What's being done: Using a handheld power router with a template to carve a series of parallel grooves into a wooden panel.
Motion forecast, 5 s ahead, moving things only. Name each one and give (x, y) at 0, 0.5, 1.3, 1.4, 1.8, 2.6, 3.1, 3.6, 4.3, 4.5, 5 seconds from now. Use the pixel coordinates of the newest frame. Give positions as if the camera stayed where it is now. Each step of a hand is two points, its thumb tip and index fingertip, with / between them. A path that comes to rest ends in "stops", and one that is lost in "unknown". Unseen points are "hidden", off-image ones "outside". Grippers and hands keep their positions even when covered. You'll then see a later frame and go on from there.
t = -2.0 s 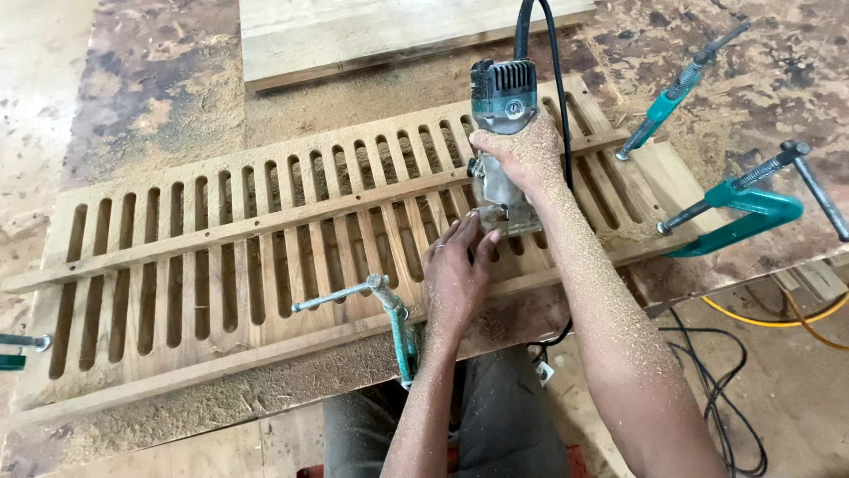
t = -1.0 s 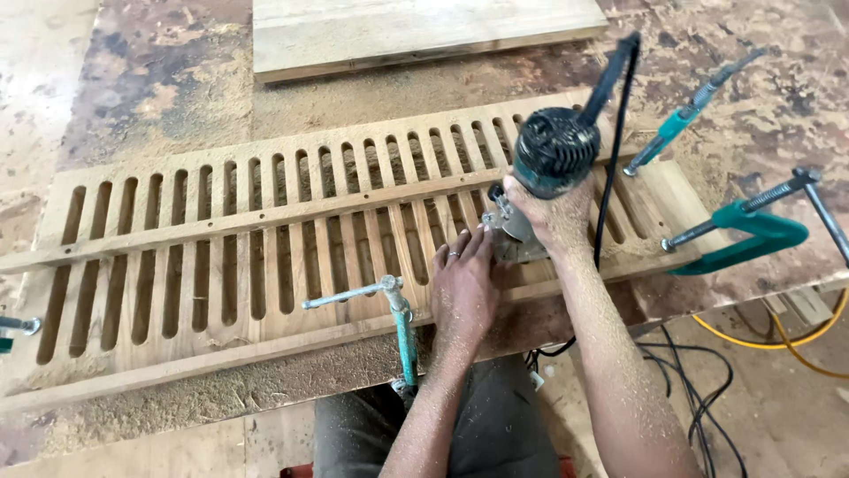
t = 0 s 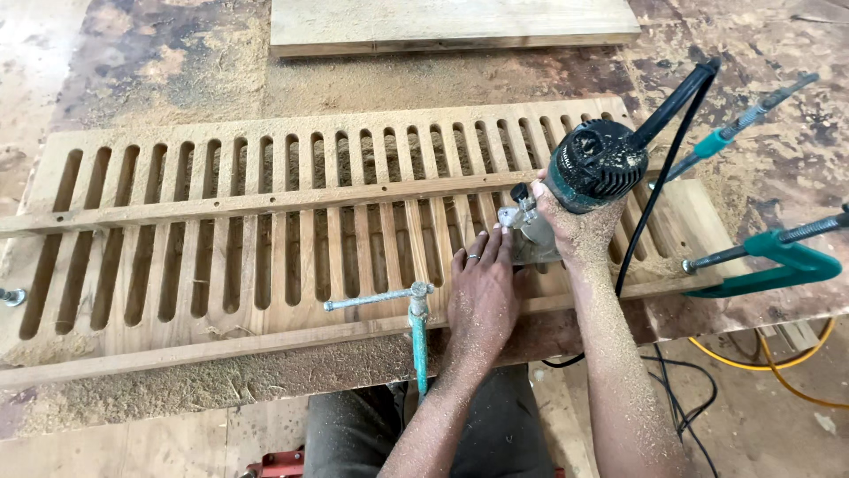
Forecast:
teal and black corded trim router: (573, 190) (571, 180) (569, 172) (567, 171) (568, 168) (569, 167) (570, 168) (573, 179) (577, 198) (580, 202) (585, 212)
left hand: (527, 275)/(506, 234) (524, 277)/(506, 235) (529, 274)/(508, 233) (528, 274)/(508, 233) (529, 274)/(508, 233) (542, 282)/(513, 232) (568, 308)/(517, 233) (561, 317)/(517, 240) stops
right hand: (530, 183)/(542, 176) (524, 173)/(543, 162) (530, 170)/(533, 164) (527, 168)/(533, 160) (525, 164)/(531, 157) (529, 162)/(546, 155) (530, 162)/(543, 158) (532, 176)/(545, 168) (542, 193)/(550, 186) (539, 197)/(549, 191) (539, 209)/(550, 200)

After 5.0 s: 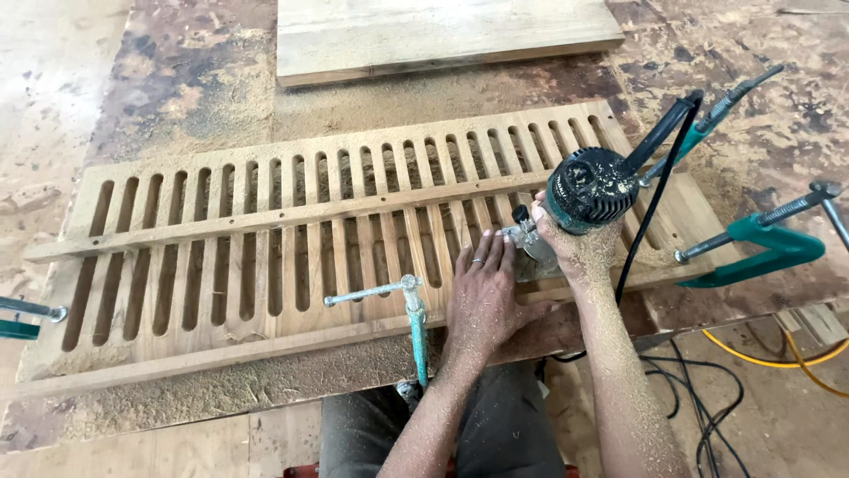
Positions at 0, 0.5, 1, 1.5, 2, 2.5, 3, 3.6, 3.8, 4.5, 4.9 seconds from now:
teal and black corded trim router: (570, 208) (558, 186) (557, 187) (567, 202) (573, 214) (578, 222) (567, 205) (567, 206) (570, 210) (577, 222) (578, 225)
left hand: (552, 314)/(510, 239) (555, 331)/(556, 286) (534, 333)/(489, 261) (553, 323)/(502, 215) (546, 318)/(506, 221) (544, 316)/(509, 224) (571, 329)/(572, 291) (542, 341)/(491, 253) (545, 329)/(498, 225) (541, 319)/(510, 236) (541, 320)/(510, 239)
right hand: (527, 209)/(537, 199) (516, 185)/(536, 175) (518, 185)/(536, 175) (521, 202)/(536, 190) (529, 215)/(554, 193) (531, 223)/(550, 201) (524, 202)/(538, 195) (522, 205)/(542, 193) (524, 208)/(541, 195) (532, 224)/(553, 203) (534, 226)/(552, 206)

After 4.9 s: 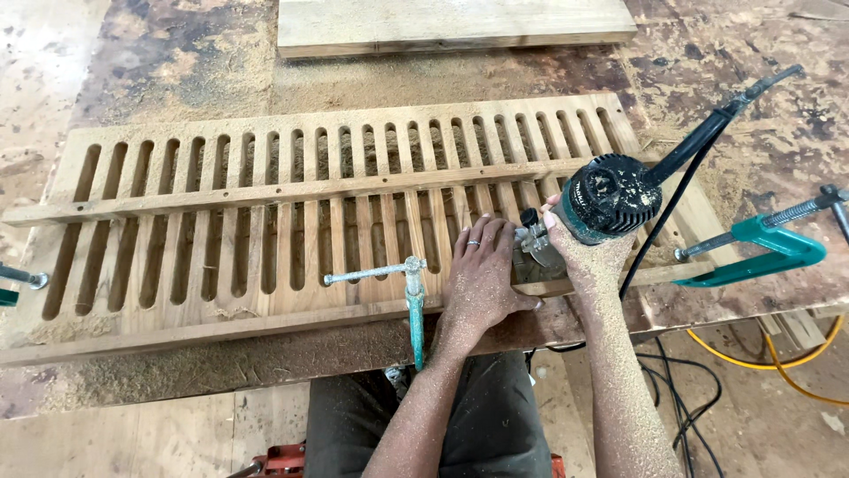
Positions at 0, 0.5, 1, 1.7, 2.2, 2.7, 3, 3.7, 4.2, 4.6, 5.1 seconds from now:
teal and black corded trim router: (585, 216) (587, 218) (586, 219) (584, 218) (580, 207) (577, 193) (575, 182) (570, 170) (568, 164) (567, 159) (567, 157)
right hand: (539, 215)/(560, 196) (540, 212)/(565, 191) (538, 215)/(565, 193) (536, 216)/(563, 192) (537, 203)/(567, 175) (538, 187)/(587, 157) (536, 177)/(577, 148) (529, 165)/(563, 142) (534, 157)/(572, 138) (533, 156)/(570, 133) (528, 150)/(574, 130)

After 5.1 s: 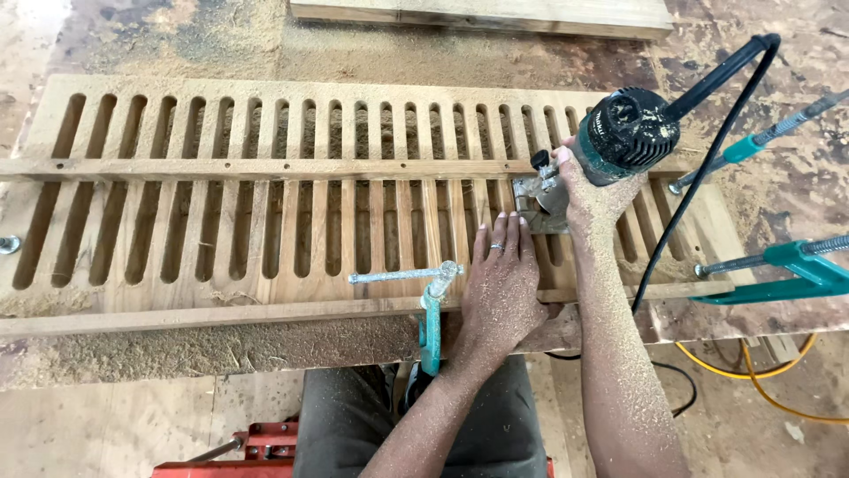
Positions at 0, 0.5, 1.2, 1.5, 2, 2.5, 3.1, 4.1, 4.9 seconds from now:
teal and black corded trim router: (600, 158) (602, 160) (615, 195) (612, 208) (599, 172) (596, 140) (611, 136) (626, 173) (629, 184)
left hand: (555, 313)/(524, 227) (564, 312)/(534, 223) (562, 316)/(539, 225) (564, 317)/(539, 227) (586, 286)/(540, 223) (574, 236)/(546, 208) (603, 238)/(566, 213) (587, 261)/(562, 218) (576, 265)/(555, 216)
right hand: (558, 146)/(612, 130) (549, 150)/(606, 134) (563, 183)/(581, 174) (563, 195)/(586, 185) (556, 161)/(622, 132) (557, 119)/(583, 111) (569, 119)/(598, 115) (589, 162)/(640, 136) (579, 179)/(604, 163)

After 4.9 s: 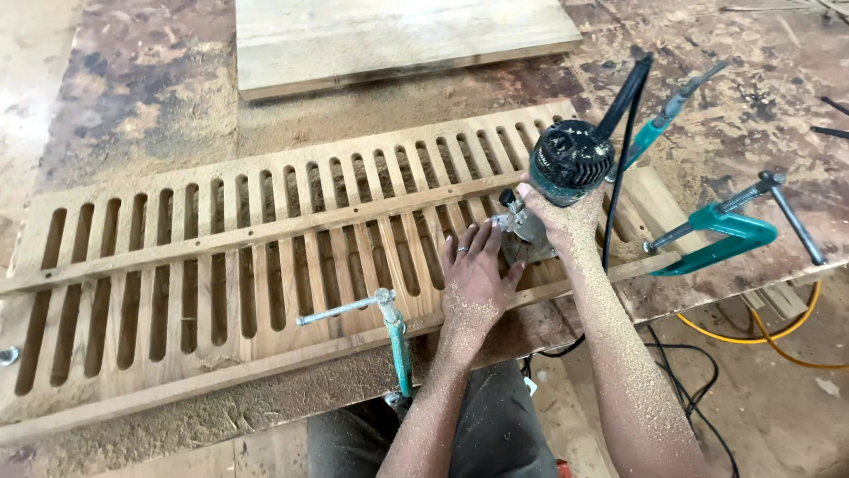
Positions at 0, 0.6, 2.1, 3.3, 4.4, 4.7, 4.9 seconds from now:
teal and black corded trim router: (556, 186) (556, 186) (549, 170) stops
right hand: (512, 191)/(530, 173) (517, 188)/(527, 176) (511, 168)/(528, 152) (508, 167)/(533, 150) (513, 164)/(528, 151) (509, 160)/(524, 150) (516, 165)/(534, 150)

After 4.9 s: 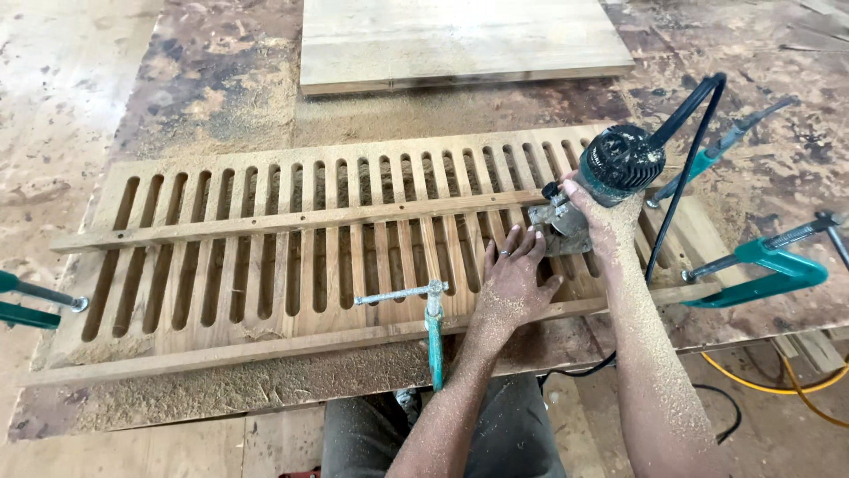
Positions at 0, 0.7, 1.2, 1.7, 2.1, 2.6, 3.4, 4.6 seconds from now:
teal and black corded trim router: (601, 186) (603, 196) (608, 206) (609, 210) (604, 198) (605, 199) (609, 206) (618, 223)
left hand: (560, 282)/(541, 238) (560, 278)/(543, 238) (547, 268)/(541, 235) (549, 271)/(541, 238) (594, 339)/(600, 305) (602, 343)/(597, 297) (595, 328)/(540, 224) (583, 317)/(551, 238)
right hand: (565, 180)/(585, 167) (557, 191)/(583, 175) (560, 201)/(580, 186) (561, 205)/(586, 189) (557, 195)/(586, 178) (554, 195)/(586, 174) (562, 206)/(578, 190) (577, 221)/(588, 209)

